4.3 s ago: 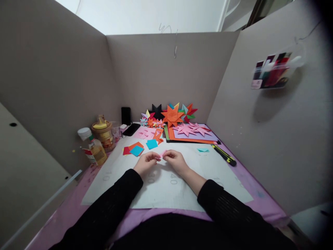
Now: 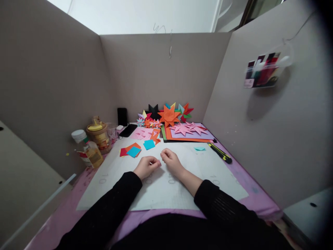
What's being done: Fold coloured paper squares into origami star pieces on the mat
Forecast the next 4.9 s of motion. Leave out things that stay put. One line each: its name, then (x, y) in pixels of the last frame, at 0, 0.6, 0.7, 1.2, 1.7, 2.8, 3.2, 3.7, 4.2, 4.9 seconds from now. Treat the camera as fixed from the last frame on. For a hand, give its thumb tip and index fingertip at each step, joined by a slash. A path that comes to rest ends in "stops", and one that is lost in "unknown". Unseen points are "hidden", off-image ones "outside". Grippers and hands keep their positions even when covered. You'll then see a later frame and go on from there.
small pink origami piece: (159, 163) (158, 163) (158, 165) (159, 157) (159, 157) (157, 157) (159, 158) stops
left hand: (160, 162)/(159, 166) (157, 157)/(158, 158) (158, 158)/(157, 157) (155, 156)/(153, 156) (157, 158)/(156, 155) (155, 156)/(154, 156) (157, 158)/(157, 156) (157, 155)/(157, 154) (158, 158)/(156, 158) (158, 158)/(158, 159)
right hand: (162, 155)/(163, 159) (160, 160)/(162, 163) (160, 161)/(161, 164) (163, 158)/(159, 153) (162, 157)/(161, 160) (160, 157)/(159, 156) (161, 156)/(161, 158) stops

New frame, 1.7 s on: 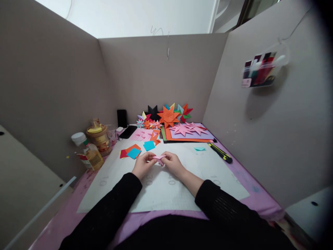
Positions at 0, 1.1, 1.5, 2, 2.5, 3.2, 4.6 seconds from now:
left hand: (157, 159)/(156, 156) (154, 157)/(154, 157) (157, 160)/(157, 157) (156, 156)/(157, 155) (157, 159)/(156, 159) (158, 159)/(158, 160) (159, 160)/(159, 162)

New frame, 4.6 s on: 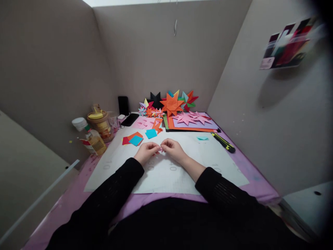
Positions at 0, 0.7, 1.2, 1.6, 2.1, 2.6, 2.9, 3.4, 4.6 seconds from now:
left hand: (161, 147)/(160, 150) (158, 146)/(158, 148) (160, 147)/(160, 149) (160, 145)/(158, 146) (160, 147)/(157, 142) (159, 146)/(155, 142) (157, 144)/(154, 140) (159, 146)/(158, 151) (153, 139)/(153, 142)
right hand: (162, 147)/(162, 147) (162, 146)/(162, 145) (163, 146)/(163, 144) (163, 147)/(164, 144) (162, 151)/(161, 146) (162, 149)/(163, 144) (164, 146)/(167, 142) (160, 147)/(162, 148) (161, 143)/(163, 148)

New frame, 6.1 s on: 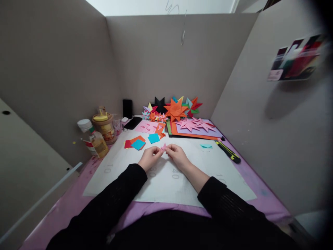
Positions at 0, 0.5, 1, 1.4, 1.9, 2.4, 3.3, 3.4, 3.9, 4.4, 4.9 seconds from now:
small pink origami piece: (164, 148) (160, 122) hidden hidden hidden hidden hidden hidden hidden hidden hidden
stack of mixed-colour paper squares: (135, 144) (135, 144) (135, 144) (135, 144) (138, 142) (131, 139) (159, 143) stops
left hand: (163, 151)/(162, 155) (160, 152)/(161, 156) (160, 155)/(162, 157) (154, 153)/(156, 155) (139, 143)/(133, 138) (135, 142)/(131, 134) (155, 145)/(152, 138) (153, 143)/(149, 138) (155, 144)/(153, 139) (156, 143)/(154, 139) (159, 147)/(156, 137)
right hand: (165, 148)/(167, 152) (162, 122)/(162, 124) (153, 123)/(155, 123) (163, 125)/(165, 127) (168, 155)/(167, 157) (168, 156)/(168, 157) (164, 144)/(164, 141) (166, 143)/(166, 141) (164, 146)/(165, 142) (163, 147)/(163, 143) (161, 147)/(166, 147)

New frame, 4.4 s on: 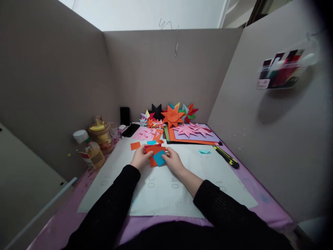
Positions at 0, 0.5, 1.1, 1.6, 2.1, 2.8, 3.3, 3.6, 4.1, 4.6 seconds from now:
stack of mixed-colour paper squares: (156, 156) (157, 156) (138, 147) stops
blue paper squares: (151, 143) (151, 143) (151, 143) (153, 145) (136, 149) stops
orange paper square: (154, 162) (155, 165) (165, 150) (172, 146) (171, 147) (158, 155) (159, 155) (157, 157) stops
left hand: (154, 152)/(152, 147) (158, 155)/(155, 145) (137, 144)/(135, 138) (151, 147)/(150, 141) (137, 144)/(133, 141) (156, 153)/(156, 150) (156, 155)/(155, 146) (155, 159)/(156, 150) (156, 159)/(159, 149) (159, 160)/(160, 152)
right hand: (162, 155)/(161, 151) (160, 156)/(165, 155) (167, 149)/(169, 154) (174, 143)/(178, 150) (172, 144)/(175, 150) (169, 154)/(166, 150) (167, 157)/(162, 156) (166, 158)/(162, 157) (166, 156)/(164, 156) (165, 161)/(162, 160)

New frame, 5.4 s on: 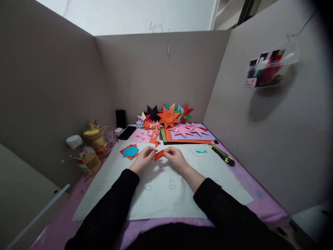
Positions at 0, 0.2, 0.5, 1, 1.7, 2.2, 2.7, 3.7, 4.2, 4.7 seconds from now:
left hand: (157, 153)/(157, 152) (160, 157)/(158, 158) (160, 155)/(157, 158) (160, 156)/(156, 159) (160, 156)/(157, 157) (160, 156)/(154, 150) (161, 156)/(155, 150) (161, 156)/(155, 151) stops
right hand: (164, 153)/(165, 154) (164, 153)/(164, 154) (163, 153)/(165, 155) (163, 154)/(167, 155) (164, 152)/(169, 151) (165, 151)/(170, 151) (164, 152)/(169, 151) (164, 152)/(169, 152) (161, 155)/(166, 147) (158, 155)/(160, 156)

